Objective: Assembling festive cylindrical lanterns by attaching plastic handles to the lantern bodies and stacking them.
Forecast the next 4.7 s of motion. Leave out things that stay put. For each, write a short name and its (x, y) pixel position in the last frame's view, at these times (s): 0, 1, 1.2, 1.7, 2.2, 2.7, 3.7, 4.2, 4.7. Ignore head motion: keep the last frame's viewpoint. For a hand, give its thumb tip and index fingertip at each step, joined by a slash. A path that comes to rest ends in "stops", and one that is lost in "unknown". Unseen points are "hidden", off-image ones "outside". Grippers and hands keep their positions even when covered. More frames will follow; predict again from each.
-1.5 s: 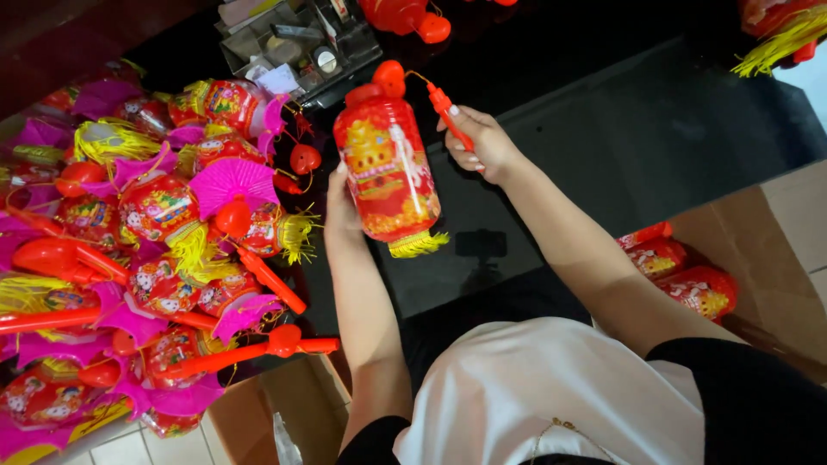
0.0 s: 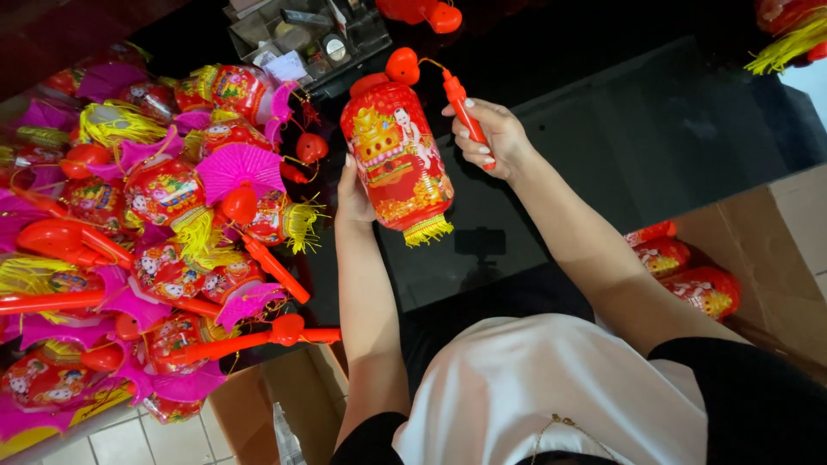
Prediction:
red cylindrical lantern with yellow tassel: (397, 155) (428, 192) (423, 193) (436, 208) (440, 201) (432, 181) (445, 152) (484, 177) (434, 214)
red plastic lantern handle: (468, 120) (488, 140) (482, 159) (493, 193) (483, 149) (471, 154) hidden hidden (479, 182)
left hand: (348, 151)/(383, 135) (431, 250)/(384, 150) (417, 237)/(413, 203) (424, 258)/(426, 256) (395, 186)/(417, 185) (377, 153)/(418, 154) (471, 234)/(471, 242) (354, 225)/(410, 197) (395, 201)/(420, 191)
right hand: (465, 99)/(448, 109) (470, 164)/(470, 146) (500, 189)/(482, 169) (514, 229)/(492, 219) (481, 133)/(478, 147) (458, 110)/(424, 138) (480, 107)/(437, 126) (485, 149)/(435, 169) (485, 155)/(450, 173)

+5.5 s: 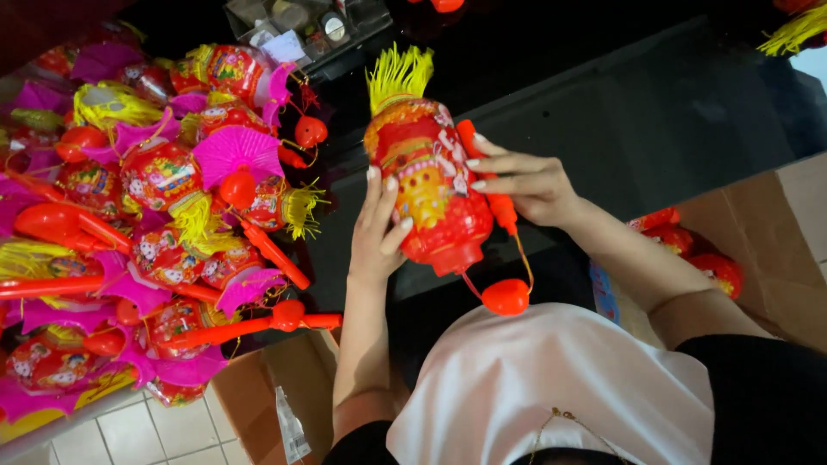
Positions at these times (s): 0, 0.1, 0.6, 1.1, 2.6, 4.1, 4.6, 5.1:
red cylindrical lantern with yellow tassel: (426, 183) (426, 182) (385, 161) (344, 157) stops
red plastic lantern handle: (487, 177) (487, 176) (466, 126) (480, 126) (467, 133) (462, 121) stops
left hand: (430, 225)/(416, 205) (430, 227)/(414, 208) (382, 138)/(354, 137) (490, 173)/(465, 139) (454, 119)/(459, 100) (427, 112)/(433, 95) (424, 112)/(431, 97) (420, 110)/(429, 97)
right hand: (492, 189)/(476, 184) (493, 191)/(476, 186) (477, 111)/(455, 121) (481, 107)/(471, 121) (467, 124)/(470, 152) (481, 123)/(492, 150) (482, 132)/(490, 136) (485, 128)/(491, 129)

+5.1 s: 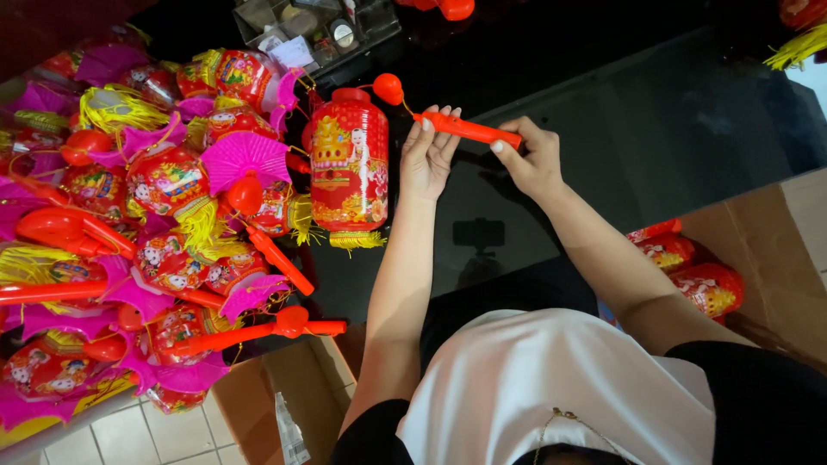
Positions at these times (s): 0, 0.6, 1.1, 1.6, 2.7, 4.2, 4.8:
red plastic lantern handle: (469, 130) (473, 134) (476, 135) (470, 136) (469, 136) (437, 156) (432, 158)
right hand: (493, 140)/(499, 140) (491, 140)/(499, 150) (488, 147)/(497, 129) (480, 154)/(493, 136) (483, 149)/(494, 139) (437, 183)/(438, 166) (430, 188)/(431, 169)

